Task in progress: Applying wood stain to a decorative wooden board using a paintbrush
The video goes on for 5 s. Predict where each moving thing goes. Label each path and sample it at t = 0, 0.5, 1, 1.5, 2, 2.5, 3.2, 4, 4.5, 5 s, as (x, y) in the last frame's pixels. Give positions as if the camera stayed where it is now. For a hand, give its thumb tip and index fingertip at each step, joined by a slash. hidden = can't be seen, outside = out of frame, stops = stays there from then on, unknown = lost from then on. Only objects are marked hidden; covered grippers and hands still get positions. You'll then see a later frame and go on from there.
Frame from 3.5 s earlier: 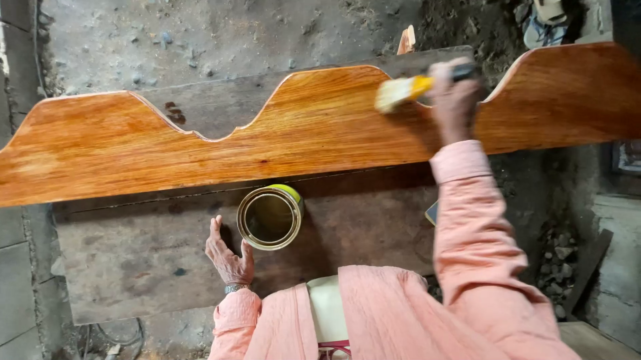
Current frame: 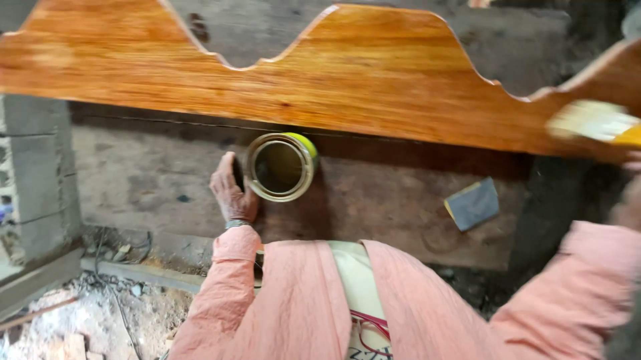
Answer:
yellow-handled paintbrush: hidden (303, 96) (623, 153) (340, 73) (583, 146) (260, 69) (462, 79) (455, 129) (566, 158) (566, 160)
left hand: (247, 178)/(230, 155) (244, 175)/(228, 155) (254, 177)/(233, 153) (269, 188)/(233, 151) (292, 180)/(260, 145) (284, 174)/(258, 145) (275, 171)/(263, 147) (296, 179)/(264, 139) (285, 177)/(274, 152) (273, 170)/(269, 151)

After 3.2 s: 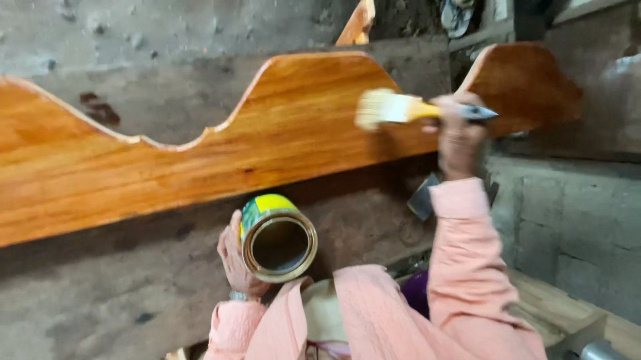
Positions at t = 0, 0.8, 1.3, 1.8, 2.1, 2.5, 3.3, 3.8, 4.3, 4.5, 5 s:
yellow-handled paintbrush: (416, 109) (423, 151) (489, 146) (490, 148) (491, 143) (490, 146) (494, 136) (513, 132) (620, 134) (588, 126) (557, 115)
open green and yellow stain can: (276, 238) (279, 234) (278, 236) (284, 241) (282, 235) (274, 233) (272, 229) (322, 232) (319, 225) (321, 231) (324, 229)
left hand: (268, 243)/(246, 223) (288, 239)/(243, 214) (274, 242)/(252, 221) (264, 242)/(250, 223) (272, 242)/(252, 220) (279, 236)/(258, 219) (304, 235)/(276, 223) (343, 226)/(302, 237) (342, 222)/(302, 249) (343, 223)/(306, 247) (346, 223)/(309, 244)
right hand: (447, 100)/(447, 101) (452, 152)/(451, 151) (512, 141)/(510, 149) (515, 138)/(512, 146) (515, 135)/(512, 145) (514, 138)/(510, 145) (515, 134)/(516, 133) (538, 128)/(546, 122) (640, 131)/(633, 134) (610, 127)/(602, 126) (578, 107)/(578, 106)

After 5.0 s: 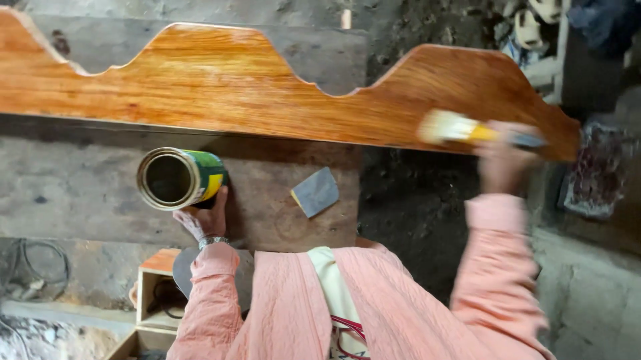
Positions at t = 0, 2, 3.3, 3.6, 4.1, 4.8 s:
yellow-handled paintbrush: (479, 132) (385, 81) (548, 17) (506, 55) (460, 38) (583, 88)
left hand: (224, 190)/(177, 194) (249, 188)/(198, 200) (249, 189)/(202, 204) stops
right hand: (503, 125)/(505, 124) (403, 69)/(407, 74) (584, 3)/(575, 10) (545, 33)/(528, 50) (477, 22)/(482, 24) (634, 49)/(607, 65)

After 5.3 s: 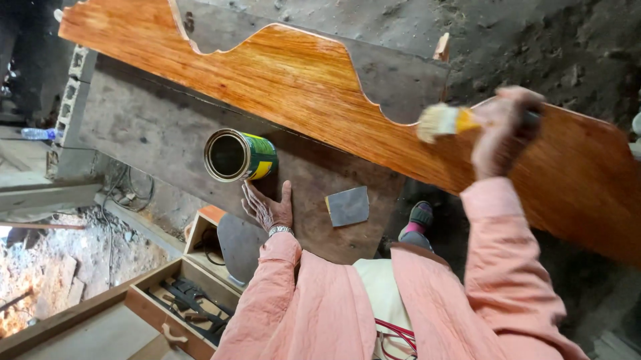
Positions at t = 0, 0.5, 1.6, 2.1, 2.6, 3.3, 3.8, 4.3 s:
yellow-handled paintbrush: (464, 120) outside (460, 143) outside (505, 171) outside (591, 165) (478, 115)
right hand: (516, 96)/(511, 98) outside (524, 123)/(498, 136) outside (602, 157)/(551, 185) outside outside (585, 76)/(556, 78)

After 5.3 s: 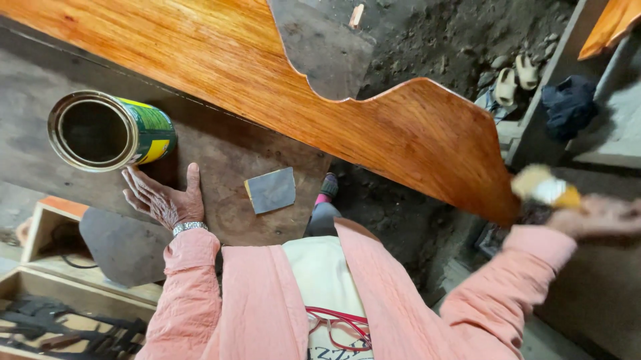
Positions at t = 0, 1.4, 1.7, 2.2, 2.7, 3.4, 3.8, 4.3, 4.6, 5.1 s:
yellow-handled paintbrush: (565, 196) (470, 127) (550, 190) (457, 106) (486, 161) (525, 236) (513, 205) (253, 132) (408, 149) (538, 191)
left hand: (195, 163)/(131, 167) (194, 163)/(132, 166) (194, 164)/(132, 167) (192, 169)/(126, 171) (199, 164)/(131, 165) (199, 165)/(136, 169) (198, 168)/(133, 172) (198, 174)/(131, 171) (198, 172)/(134, 170) (179, 175)/(100, 161)
right hand: outside/(615, 213) (503, 120)/(515, 115) (607, 189)/(611, 182) (492, 106)/(501, 104) unknown

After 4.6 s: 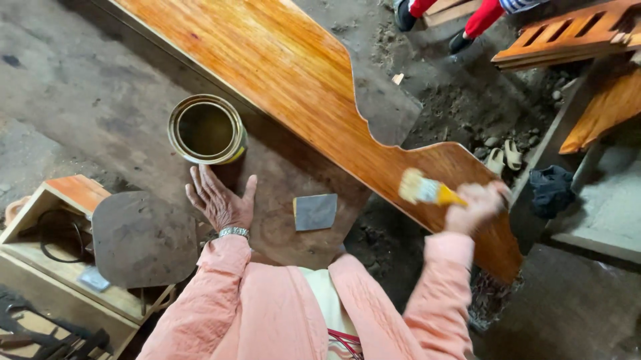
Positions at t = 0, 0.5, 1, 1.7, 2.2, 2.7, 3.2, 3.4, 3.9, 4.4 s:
yellow-handled paintbrush: (444, 195) (545, 251) (377, 125) (510, 231) outside (332, 3) (338, 13) outside (332, 57) (493, 249)
open green and yellow stain can: (208, 131) (208, 131) (213, 133) (163, 116) (162, 121) (169, 129) (166, 129) (167, 125) (167, 118) (165, 113)
left hand: (257, 180)/(202, 165) (241, 178)/(177, 150) (252, 160)/(193, 137) (207, 140)/(150, 129) (208, 146)/(173, 130) (210, 147)/(172, 134) (210, 147)/(174, 133) (208, 148)/(170, 133) (207, 146)/(160, 126) (206, 147)/(156, 119)
right hand: (488, 186)/(496, 188) (599, 244)/(580, 229) (415, 118)/(423, 120) (509, 162)/(510, 170) outside outside outside outside (376, 33)/(378, 30) (553, 249)/(547, 247)

